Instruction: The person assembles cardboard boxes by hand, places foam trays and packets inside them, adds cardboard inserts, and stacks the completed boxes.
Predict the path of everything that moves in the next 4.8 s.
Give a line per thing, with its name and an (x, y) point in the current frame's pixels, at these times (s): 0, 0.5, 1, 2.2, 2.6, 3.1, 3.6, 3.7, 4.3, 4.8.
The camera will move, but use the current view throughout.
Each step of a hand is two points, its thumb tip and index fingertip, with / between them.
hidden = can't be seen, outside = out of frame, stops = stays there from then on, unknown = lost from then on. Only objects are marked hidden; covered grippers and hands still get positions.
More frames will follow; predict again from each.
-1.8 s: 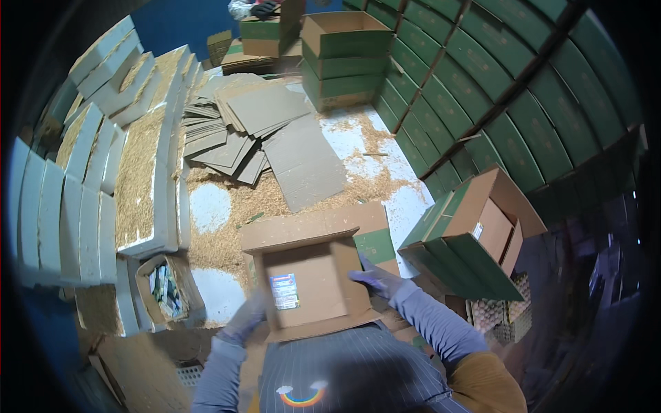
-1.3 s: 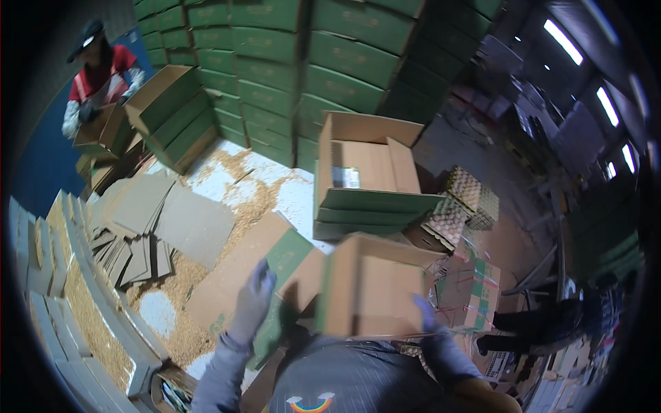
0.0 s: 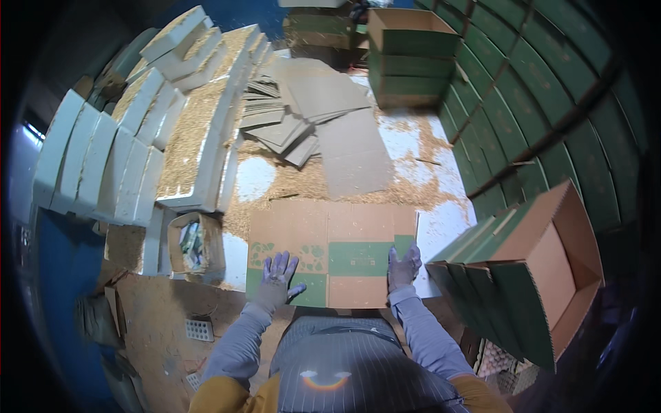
green cardboard box: (330, 254) (299, 246) (255, 237) (294, 238) (341, 236) (331, 247) (330, 249) (333, 246) (327, 260) (308, 259)
white foam tray of husks: (57, 150) (57, 150) (57, 150) (57, 150) (57, 150) (62, 148) (53, 167) (93, 141) (301, 253) (314, 259)
left hand: (302, 285)/(292, 256) (304, 272)/(295, 239) (245, 228)/(252, 224) (280, 268)/(287, 246) (194, 203)/(178, 192) (37, 189)/(38, 187) (27, 212)/(36, 199) (46, 186)/(61, 172) (256, 247)/(252, 219) (277, 260)/(262, 238)
right hand: (389, 250)/(413, 240) (411, 240)/(412, 235) (367, 236)/(366, 212) (381, 225)/(390, 197) (394, 194)/(392, 195) (373, 196)/(371, 194) (375, 195)/(373, 196) (378, 194)/(375, 196) (368, 192)/(364, 194) (363, 150)/(374, 148)

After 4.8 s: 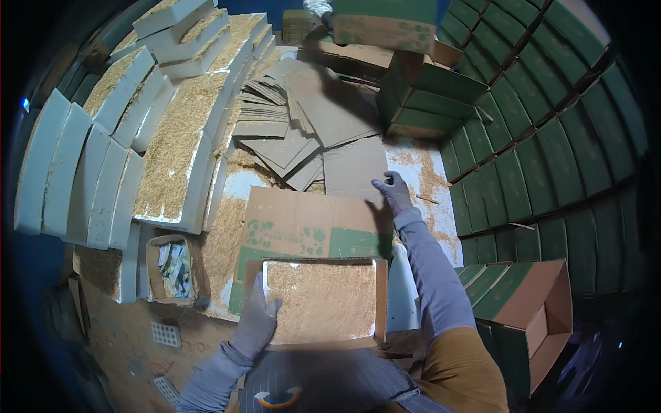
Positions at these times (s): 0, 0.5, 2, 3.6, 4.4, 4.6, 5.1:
green cardboard box: (316, 305) (318, 309) (311, 300) (557, 338) stops
green cardboard box: (315, 229) (315, 229) (315, 229) (323, 263) (322, 275) (327, 285) (325, 323)
cardboard insert sheet: (354, 168) (400, 162) (311, 288) (548, 312) hidden hidden hidden
small printed packet: hidden hidden (314, 319) (546, 325) stops
left hand: (279, 301)/(259, 274) (203, 281)/(195, 273) (285, 301)/(269, 282) (326, 293)/(321, 265) (257, 269)/(248, 233) (251, 271)/(242, 252) (287, 316)/(314, 295)
right hand: (369, 185)/(377, 182) (426, 152)/(424, 151) (342, 300)/(356, 273) (416, 353)/(418, 344) (406, 281)/(407, 259) (410, 291)/(428, 270) (341, 343)/(351, 335)

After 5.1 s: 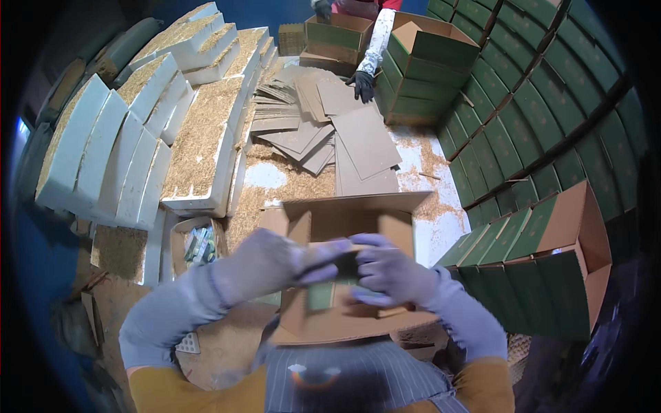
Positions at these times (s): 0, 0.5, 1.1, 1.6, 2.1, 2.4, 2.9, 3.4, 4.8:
green cardboard box: (349, 268) (331, 260) (353, 261) (346, 260) (348, 267) (336, 277) (335, 270) (333, 254) (331, 266)
white foam tray of husks: (72, 142) (72, 142) (72, 142) (80, 135) (108, 130) (343, 201) (337, 264) (331, 258) hidden
cardboard insert sheet: (366, 141) (366, 141) (366, 141) (366, 141) (366, 141) (366, 141) (366, 141) (388, 149) (333, 266)
left hand: (314, 262)/(338, 237) (309, 233)/(306, 203) (285, 234)/(272, 229) (47, 172)/(49, 170) (46, 176)/(68, 166) (272, 204)/(261, 175) (297, 263)/(274, 227) (286, 258)/(282, 243) (286, 264)/(280, 247)
right hand: (365, 291)/(374, 284) (386, 280)/(390, 248) (401, 219)/(398, 216) (388, 217)/(386, 215) (397, 218)/(389, 220) (388, 211)/(380, 212) (386, 216)/(380, 219) (408, 164)/(423, 154) (379, 265)/(385, 258)

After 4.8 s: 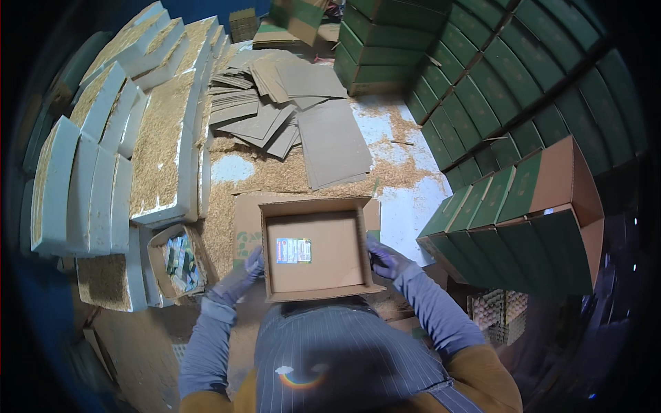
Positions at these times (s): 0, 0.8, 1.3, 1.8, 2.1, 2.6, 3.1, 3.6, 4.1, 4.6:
green cardboard box: (318, 251) (511, 353) (599, 230) (576, 201) stops
green cardboard box: (248, 227) (248, 227) (248, 227) (318, 244) (324, 249) (330, 221) (312, 223) (326, 245) (326, 248) (337, 226)
cardboard insert sheet: (320, 251) (515, 356) (617, 233) hidden hidden hidden hidden hidden hidden hidden
small printed packet: (293, 250) (521, 340) (586, 198) hidden hidden hidden hidden hidden hidden hidden
left hand: (272, 256)/(263, 239) (484, 189)/(505, 171) (521, 202)/(518, 185) (310, 256)/(299, 230) (325, 281)/(307, 255) (265, 215)/(254, 209) (261, 220)/(260, 213) (280, 246)/(292, 207) (296, 215)/(297, 186) (269, 214)/(269, 209)
right hand: (367, 242)/(371, 234) (497, 393)/(497, 381) (600, 272)/(594, 260) (429, 292)/(429, 286) (385, 231)/(394, 225) (401, 206)/(412, 180) (358, 216)/(358, 186) (364, 256)/(365, 253) (389, 275)/(380, 238) (390, 184)/(379, 177)

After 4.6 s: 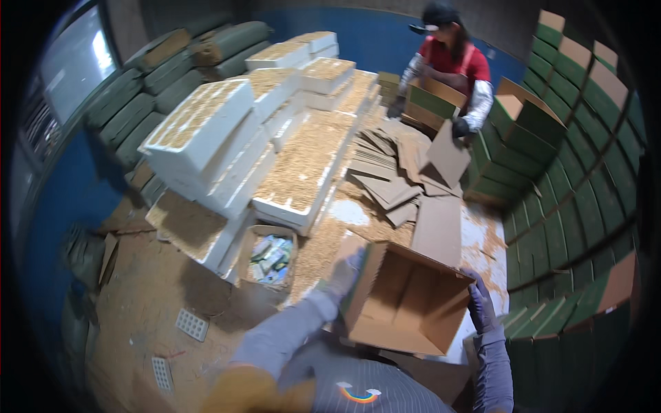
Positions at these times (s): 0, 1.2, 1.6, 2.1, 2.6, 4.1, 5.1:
green cardboard box: (408, 299) (378, 309) (377, 325) (389, 331) (396, 329) (378, 316) hidden
white foam tray of husks: (198, 124) (408, 214) (384, 319) (389, 327) (391, 329) hidden hidden
cardboard insert sheet: (438, 229) (438, 229) (438, 229) (438, 229) (440, 236) (392, 312) hidden
left hand: (369, 263)/(366, 260) (351, 200)/(359, 191) (369, 296)/(363, 266) (368, 310)/(360, 285) (267, 251)/(258, 248) (355, 299)/(346, 292) (586, 313)/(594, 307)
right hand: (470, 280)/(463, 272) (450, 272)/(445, 270) (447, 280)/(440, 278) (456, 253)/(471, 247) (451, 259)/(468, 252) (421, 312)/(427, 306) unknown

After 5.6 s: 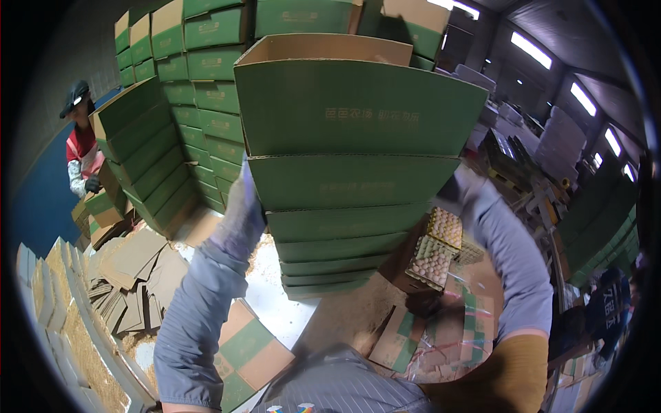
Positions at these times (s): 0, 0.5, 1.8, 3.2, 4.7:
green cardboard box: (359, 103) (368, 119) stops
green cardboard box: (248, 353) (248, 353) (196, 369) (232, 351) (238, 374)
white foam tray of husks: (112, 396) (112, 396) (112, 396) (112, 402) (186, 373)
left hand: (257, 157)/(274, 160) (218, 329)/(196, 311) (165, 384)/(148, 363) outside (194, 406)/(168, 390)
right hand: (422, 138)/(408, 141) (399, 265)/(393, 270) (225, 349)/(225, 344) (227, 294)/(227, 294) (211, 308)/(210, 311)

